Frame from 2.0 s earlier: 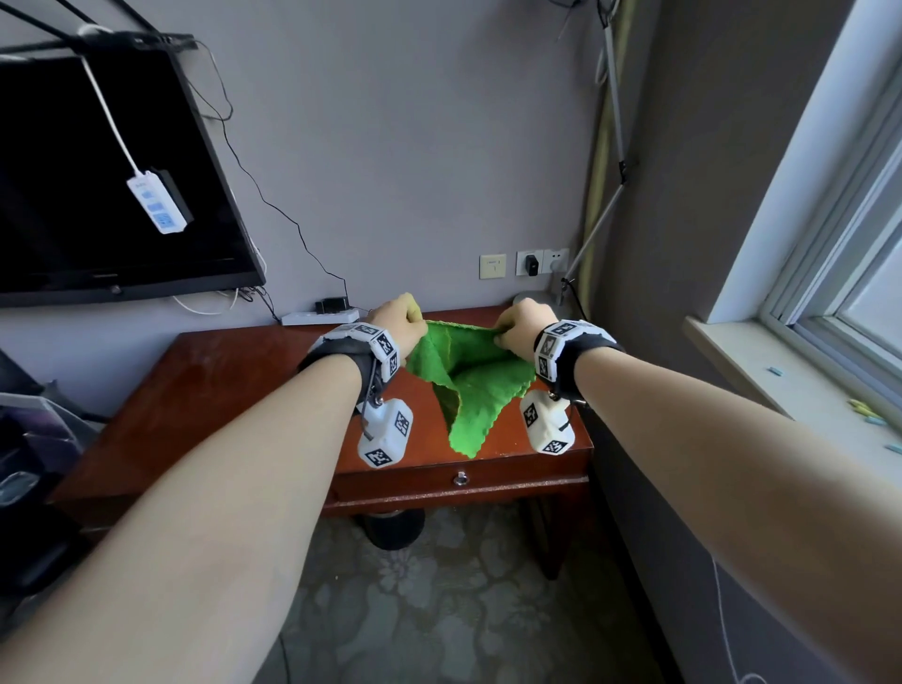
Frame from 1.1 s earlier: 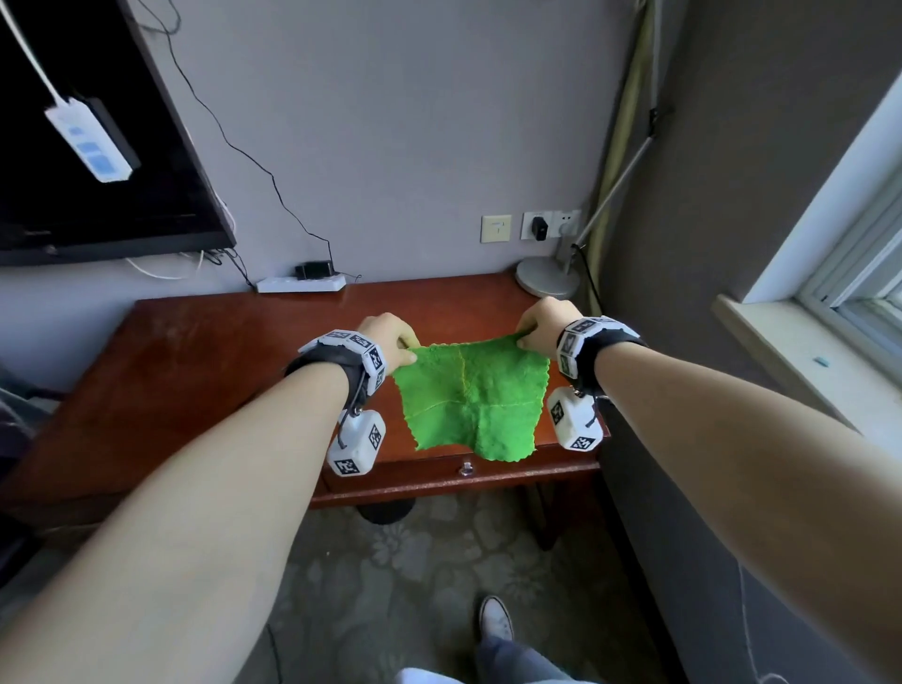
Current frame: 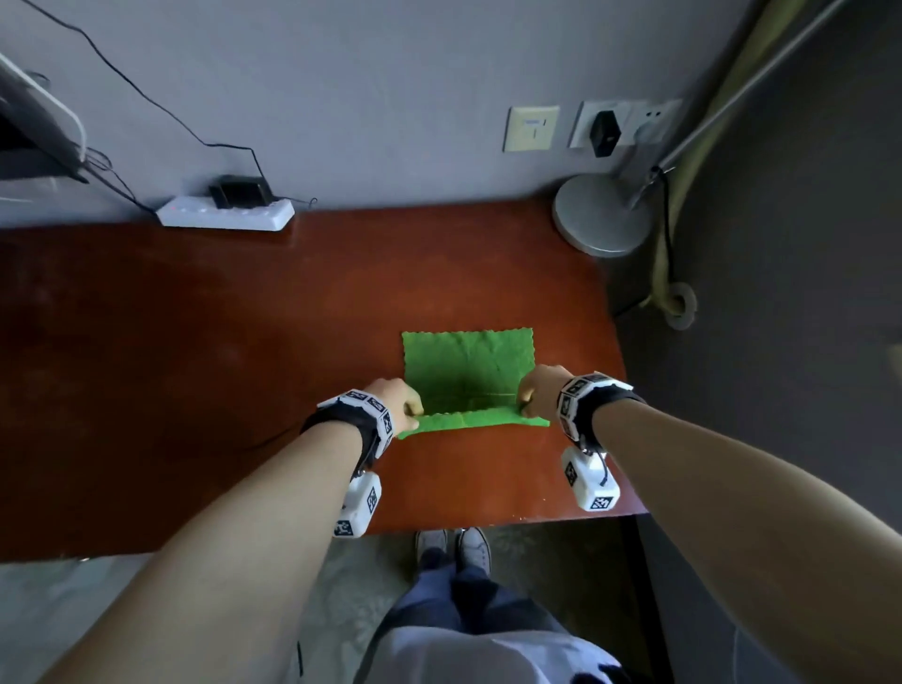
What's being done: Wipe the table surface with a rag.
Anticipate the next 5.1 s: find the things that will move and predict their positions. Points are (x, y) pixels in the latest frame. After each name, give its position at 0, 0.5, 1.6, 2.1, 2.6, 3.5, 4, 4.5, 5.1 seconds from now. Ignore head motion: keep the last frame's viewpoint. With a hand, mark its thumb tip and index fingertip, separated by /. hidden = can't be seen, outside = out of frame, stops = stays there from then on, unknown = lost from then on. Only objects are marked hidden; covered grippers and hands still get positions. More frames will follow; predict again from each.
green rag: (469, 377) (468, 362) (453, 342) (424, 350) (533, 363) (500, 487) (586, 481) (632, 476) (631, 455)
left hand: (416, 422)/(419, 416) (418, 334)/(422, 332) (473, 352)/(464, 351) (393, 394)/(380, 356) (420, 419)/(410, 377) (446, 482)/(440, 434) (443, 480)/(442, 435) (456, 487)/(448, 444) (490, 486)/(462, 448)
right hand: (526, 407)/(524, 398) (525, 333)/(514, 330) (489, 315)/(495, 321) (419, 362)/(415, 335) (503, 393)/(519, 353) (487, 543)/(486, 483) (549, 507)/(569, 463) (590, 490)/(627, 462) (610, 487)/(644, 451)

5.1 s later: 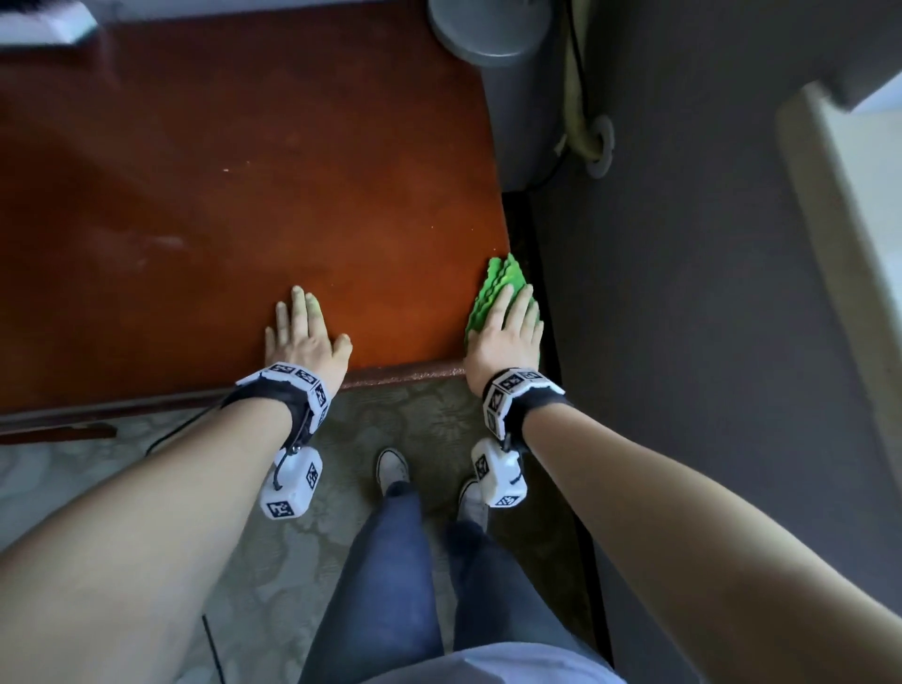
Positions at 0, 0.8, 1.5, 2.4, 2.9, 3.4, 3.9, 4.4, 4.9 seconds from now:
green rag: (499, 293) (465, 105) (411, 237) (449, 84) (392, 61) (349, 58) (381, 8) (388, 16) (318, 70)
left hand: (339, 334)/(307, 297) (356, 203)/(346, 157) (350, 222)/(345, 189) (229, 162)/(214, 132) (208, 141)/(203, 125) (384, 85)/(373, 44) (404, 36)/outside (411, 44)/(415, 5) (358, 101)/(348, 58)
right hand: (475, 330)/(514, 289) (427, 135)/(452, 93) (400, 281)/(392, 229) (407, 112)/(438, 74) (358, 93)/(380, 49) (410, 98)/(424, 53) (408, 96)/(422, 48) (427, 103)/(432, 61) (435, 109)/(431, 62)

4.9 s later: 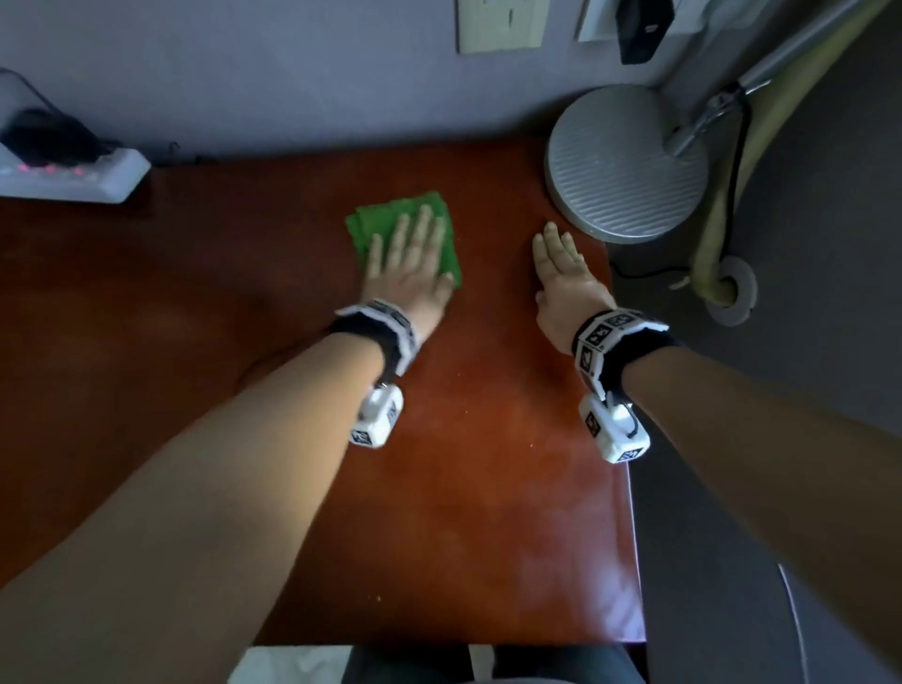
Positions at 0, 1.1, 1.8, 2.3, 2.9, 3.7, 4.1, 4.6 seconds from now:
green rag: (404, 243) (201, 373) (437, 435) (425, 547) (301, 565) (312, 587) (375, 580) (436, 593)
left hand: (450, 280)/(441, 224) (251, 394)/(225, 344) (471, 472)/(473, 416) (477, 583)/(465, 519) (359, 583)/(335, 529) (370, 591)/(334, 547) (424, 597)/(404, 542) (467, 644)/(469, 580)
right hand: (546, 297)/(544, 234) (545, 417)/(530, 355) (587, 443)/(551, 376) (564, 495)/(535, 417) (577, 488)/(548, 440) (549, 502)/(553, 438) (535, 507)/(552, 442) (519, 509)/(527, 449)

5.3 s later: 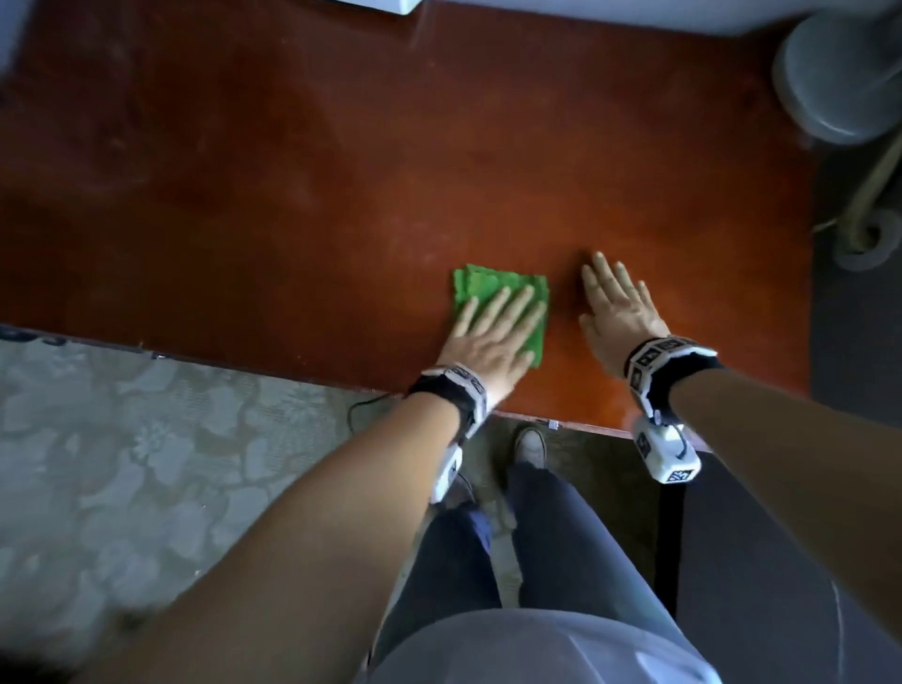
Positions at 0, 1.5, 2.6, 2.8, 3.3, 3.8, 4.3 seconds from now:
green rag: (500, 310) (383, 90) (434, 30) (447, 22) (410, 47) (429, 24) (403, 50)
left hand: (525, 347)/(533, 299) (421, 112)/(402, 75) (472, 48)/(453, 10) (480, 45)/(464, 2) (447, 68)/(429, 30) (467, 43)/(445, 2) (443, 64)/(419, 24)
right hand: (587, 314)/(589, 265) (633, 189)/(637, 142) (549, 117)/(557, 84) (547, 114)/(557, 84) (543, 112)/(556, 86) stops

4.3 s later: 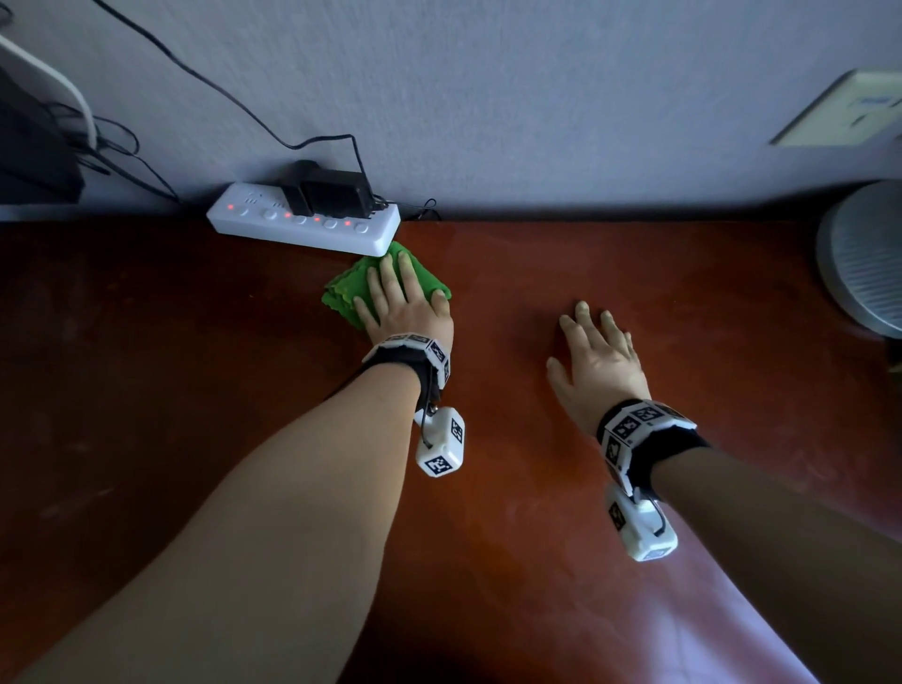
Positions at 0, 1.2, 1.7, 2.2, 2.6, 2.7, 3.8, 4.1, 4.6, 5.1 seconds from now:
green rag: (386, 288) (702, 276) (647, 403) (483, 420) (465, 473) (351, 459) (404, 388) (263, 330) (296, 314) (196, 302)
left hand: (434, 295)/(400, 255) (724, 324)/(738, 272) (692, 466)/(690, 403) (531, 448)/(511, 396) (504, 514)/(500, 455) (395, 485)/(377, 431) (434, 439)/(442, 381) (306, 355)/(287, 308) (326, 355)/(326, 304) (226, 346)/(228, 294)
right hand: (552, 358)/(566, 315) (730, 387)/(774, 339) (774, 474)/(785, 409) (695, 503)/(697, 439) (581, 524)/(590, 458) (544, 522)/(559, 458) (466, 414)/(474, 356) (438, 406)/(446, 350) (373, 398)/(388, 338) (255, 373)/(270, 322)

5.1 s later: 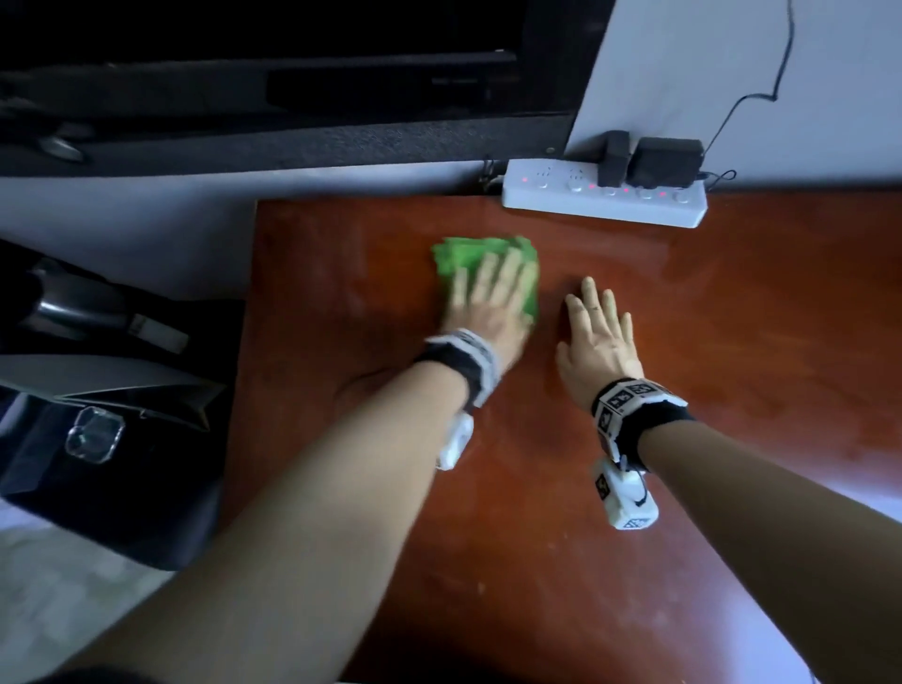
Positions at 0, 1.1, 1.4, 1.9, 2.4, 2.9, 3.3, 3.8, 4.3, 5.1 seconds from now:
green rag: (486, 276) (297, 212) (328, 279) (384, 230) (328, 272) (392, 407) (406, 325) (398, 419) (354, 521) (282, 379)
left hand: (520, 320)/(518, 269) (341, 228)/(320, 190) (374, 311)/(358, 266) (427, 268)/(416, 220) (370, 298)/(359, 252) (434, 444)/(430, 386) (451, 362)/(441, 310) (441, 451)/(439, 397) (397, 551)/(392, 494) (321, 410)/(316, 356)
right hand: (566, 346)/(573, 295) (473, 310)/(485, 260) (473, 311)/(485, 259) (474, 312)/(484, 260) (469, 354)/(479, 299) (476, 385)/(480, 329) (484, 395)/(482, 340) (482, 464)/(480, 407) (476, 509)/(482, 451) (396, 395)/(423, 352)

